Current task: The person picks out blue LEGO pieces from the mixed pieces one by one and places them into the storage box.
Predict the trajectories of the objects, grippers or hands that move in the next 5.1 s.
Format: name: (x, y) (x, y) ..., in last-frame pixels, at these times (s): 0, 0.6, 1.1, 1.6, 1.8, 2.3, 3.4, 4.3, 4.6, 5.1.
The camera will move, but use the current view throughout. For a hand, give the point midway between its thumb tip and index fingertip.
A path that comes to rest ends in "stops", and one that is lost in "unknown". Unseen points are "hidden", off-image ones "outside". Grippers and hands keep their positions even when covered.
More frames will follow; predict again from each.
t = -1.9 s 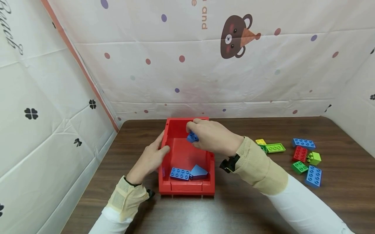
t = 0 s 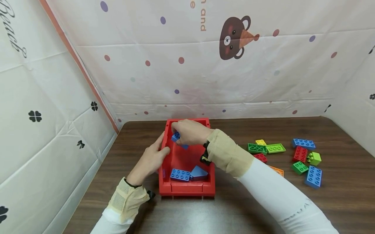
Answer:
blue 2x4 LEGO brick: (179, 140) (177, 140) (179, 149) (181, 154) (182, 155) (182, 157) (184, 161) stops
right hand: (175, 141) (173, 140) (174, 149) (175, 153) (175, 156) (177, 159) stops

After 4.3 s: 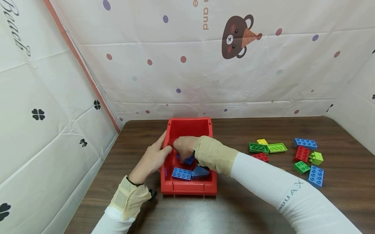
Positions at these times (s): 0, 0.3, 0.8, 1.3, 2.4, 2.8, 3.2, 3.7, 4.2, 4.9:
right hand: (179, 160) (179, 159) (179, 158) (178, 157) (177, 152) (176, 151) (177, 151) (180, 151) (185, 144) (194, 140)

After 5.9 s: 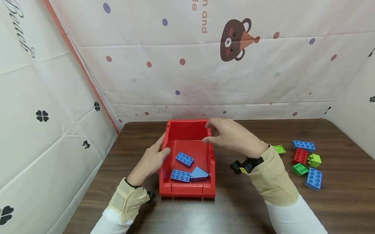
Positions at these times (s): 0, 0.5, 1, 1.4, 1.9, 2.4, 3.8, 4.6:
right hand: (208, 138) (214, 135) (228, 134) (240, 135) (253, 134) (265, 133) (293, 132) (302, 138)

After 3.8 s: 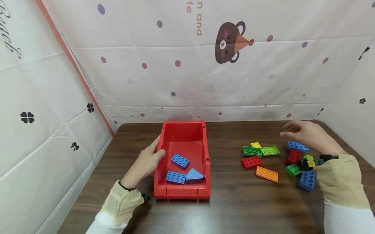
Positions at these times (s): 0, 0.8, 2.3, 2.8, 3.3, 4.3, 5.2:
flat blue LEGO plate: (298, 146) (298, 146) hidden hidden (293, 142) (292, 133) (284, 130)
right hand: (287, 133) (296, 139) unknown

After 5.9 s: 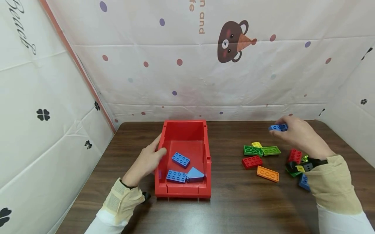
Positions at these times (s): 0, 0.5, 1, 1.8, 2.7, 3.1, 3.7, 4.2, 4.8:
flat blue LEGO plate: (279, 128) (271, 128) (258, 130) (243, 131) (226, 131) (216, 133) (206, 138) (201, 143) (195, 147)
right hand: (278, 130) (269, 129) (255, 133) (240, 134) (223, 135) (214, 138) (205, 144) (200, 149) (194, 154)

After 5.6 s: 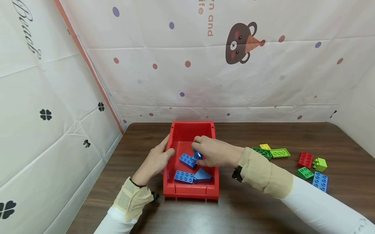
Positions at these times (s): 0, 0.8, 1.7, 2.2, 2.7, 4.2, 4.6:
flat blue LEGO plate: (199, 155) (197, 158) (197, 162) (198, 163) hidden hidden hidden

